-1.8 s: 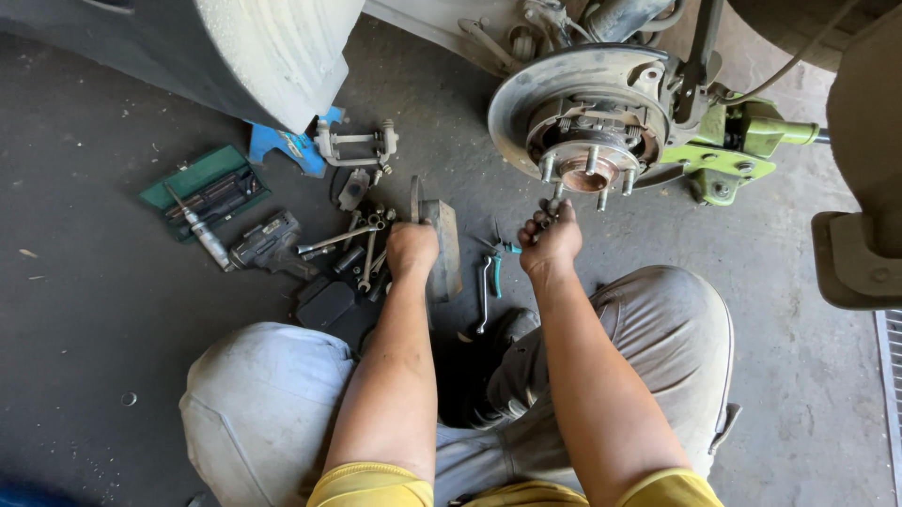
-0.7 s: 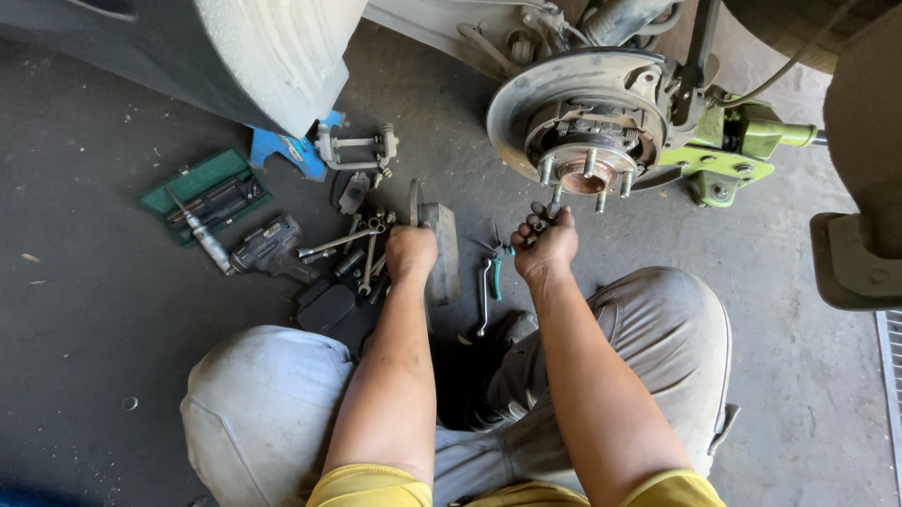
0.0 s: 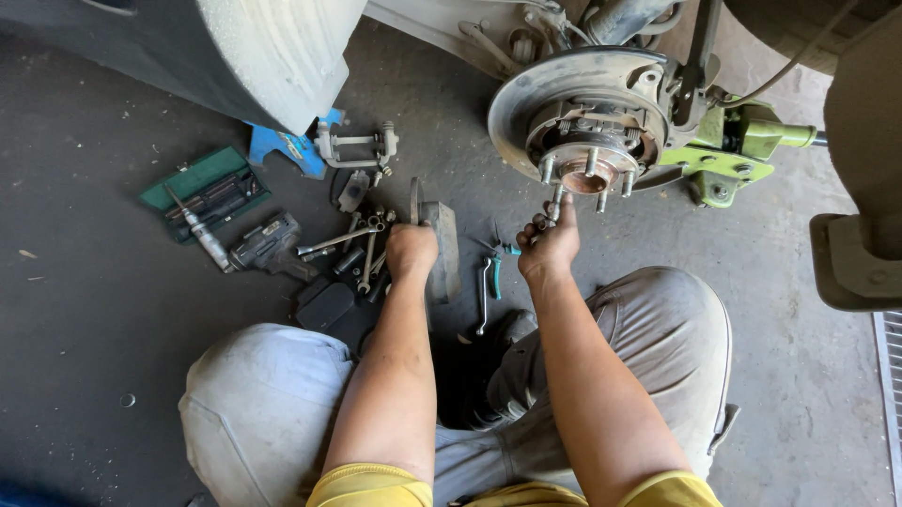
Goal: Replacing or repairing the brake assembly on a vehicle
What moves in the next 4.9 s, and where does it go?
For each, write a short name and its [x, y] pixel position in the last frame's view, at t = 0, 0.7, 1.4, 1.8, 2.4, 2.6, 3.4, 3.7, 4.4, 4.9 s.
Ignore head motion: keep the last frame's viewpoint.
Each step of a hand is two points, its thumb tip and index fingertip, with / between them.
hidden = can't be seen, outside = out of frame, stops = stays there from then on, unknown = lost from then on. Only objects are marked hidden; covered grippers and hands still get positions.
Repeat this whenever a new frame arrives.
steel brake rotor: [437, 255] [446, 244] [441, 255] [436, 267] [463, 265] [459, 258] [433, 281] [464, 318] [444, 327] [575, 168]
handful of lug nuts: [547, 217] hidden hidden [355, 157] [381, 195] stops
left hand: [423, 226]/[418, 240] [432, 252]/[421, 250] [478, 261]/[476, 270] [485, 271]/[482, 279] [504, 250]/[501, 254] [492, 247]/[493, 251] [421, 251]/[404, 261] [471, 277]/[454, 275] [271, 393]/[331, 396] [373, 117]/[374, 131]
right hand: [568, 192]/[554, 210] [435, 162]/[440, 174] [363, 191]/[373, 190] [357, 175]/[350, 167] [447, 173]/[448, 166] [491, 207]/[497, 209] [477, 287]/[478, 294] [474, 282]/[472, 289] [540, 212]/[512, 222] [770, 112]/[727, 141]

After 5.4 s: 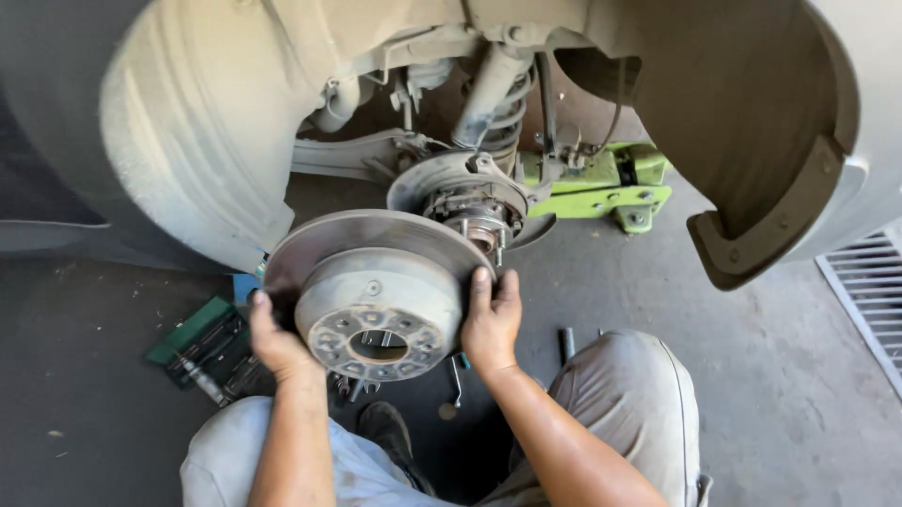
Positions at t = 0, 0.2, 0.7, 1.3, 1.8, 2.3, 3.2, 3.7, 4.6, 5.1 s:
steel brake rotor: [379, 300] [355, 314] [389, 294] [476, 241] [490, 244] [489, 241] [367, 327] [357, 343] [477, 236] [486, 225]
left hand: [264, 278]/[277, 271] [227, 307]/[256, 299] [276, 275]/[296, 279] [381, 221]/[401, 237] [400, 217]/[422, 239] [392, 213]/[417, 241] [271, 306]/[287, 330] [252, 323]/[268, 349] [386, 210]/[399, 231] [415, 199]/[418, 222]
right hand: [479, 270]/[478, 282] [450, 278]/[457, 289] [484, 251]/[484, 259] [568, 214]/[561, 228] [577, 213]/[572, 229] [571, 204]/[572, 217] [441, 266]/[452, 282] [425, 282]/[440, 299] [568, 210]/[563, 223] [577, 197]/[568, 210]

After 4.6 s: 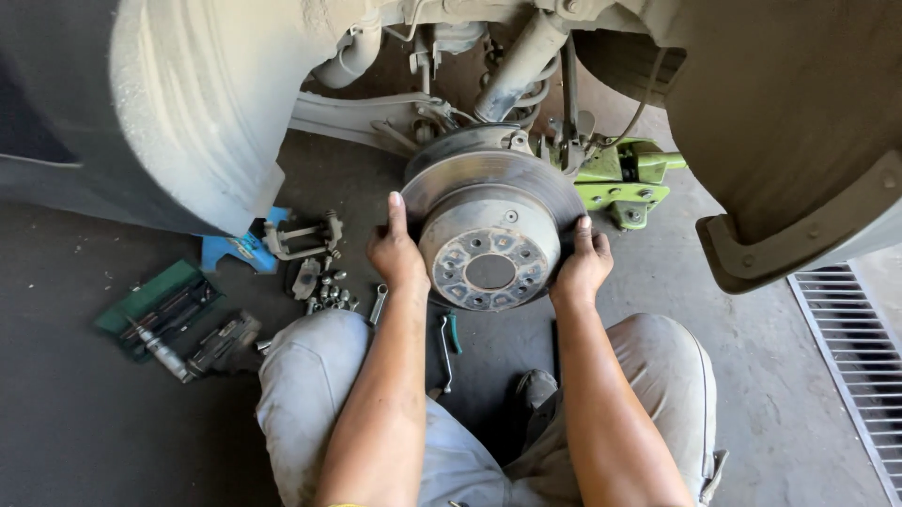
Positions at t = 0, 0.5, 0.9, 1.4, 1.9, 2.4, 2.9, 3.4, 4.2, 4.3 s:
left hand: [398, 195]/[404, 219] [424, 185]/[422, 210] [422, 182]/[422, 211] [423, 186]/[422, 208] [427, 185]/[424, 197] [423, 185]/[420, 198] [431, 182]/[426, 194] [429, 185]/[424, 190] [421, 189]/[420, 202] [421, 189]/[420, 203]
right hand: [586, 216]/[577, 228] [593, 202]/[580, 215] [588, 202]/[575, 216] [589, 203]/[578, 211] [601, 208]/[579, 203] [605, 196]/[587, 207] [588, 216]/[583, 206] [579, 211]/[571, 208] [583, 210]/[576, 203] [583, 211]/[576, 204]

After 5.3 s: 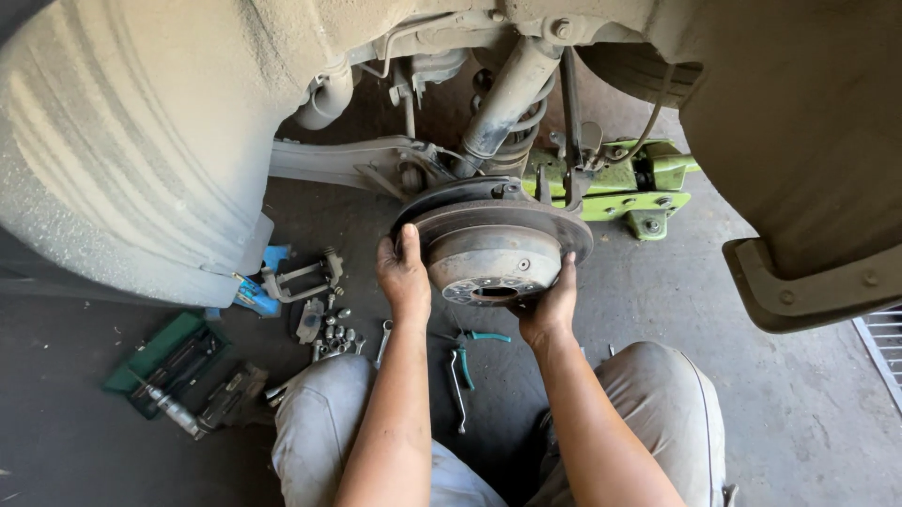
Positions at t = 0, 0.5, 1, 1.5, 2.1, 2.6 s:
steel brake rotor: [495, 252] [493, 250] [495, 253] [489, 254] [497, 241] [502, 230]
left hand: [413, 227]/[409, 239] [426, 231]/[401, 241] [430, 238]/[433, 274] [450, 260]/[435, 274] [459, 254]/[446, 271] [440, 242]/[441, 266]
right hand: [577, 243]/[549, 256] [572, 243]/[555, 255] [572, 245]/[554, 262] [557, 244]/[548, 265] [566, 237]/[553, 257] [547, 235]/[559, 257]

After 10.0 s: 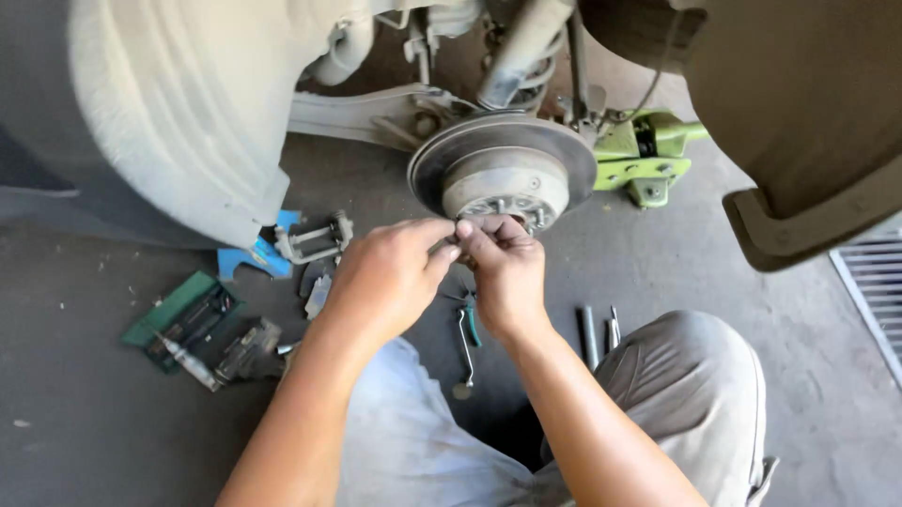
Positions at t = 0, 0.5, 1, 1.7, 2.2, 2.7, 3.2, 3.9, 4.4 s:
small retaining screw: [458, 234] [555, 242] [544, 246] [549, 241] stops
small retaining screw: hidden hidden hidden hidden hidden hidden hidden [484, 223] [507, 229]
left hand: [446, 251]/[454, 242] [473, 230]/[455, 236] [475, 228]/[459, 236] [474, 230]/[456, 232] [474, 232]/[456, 236] [475, 231]/[457, 233] [473, 228]/[455, 229] [473, 222]/[485, 224] [504, 224]/[507, 219]
right hand: [461, 228]/[466, 229] [557, 249]/[563, 252] [543, 246]/[549, 250] [549, 239]/[551, 249] [552, 240]/[547, 251] [547, 241]/[554, 251] [548, 238]/[555, 248] stops

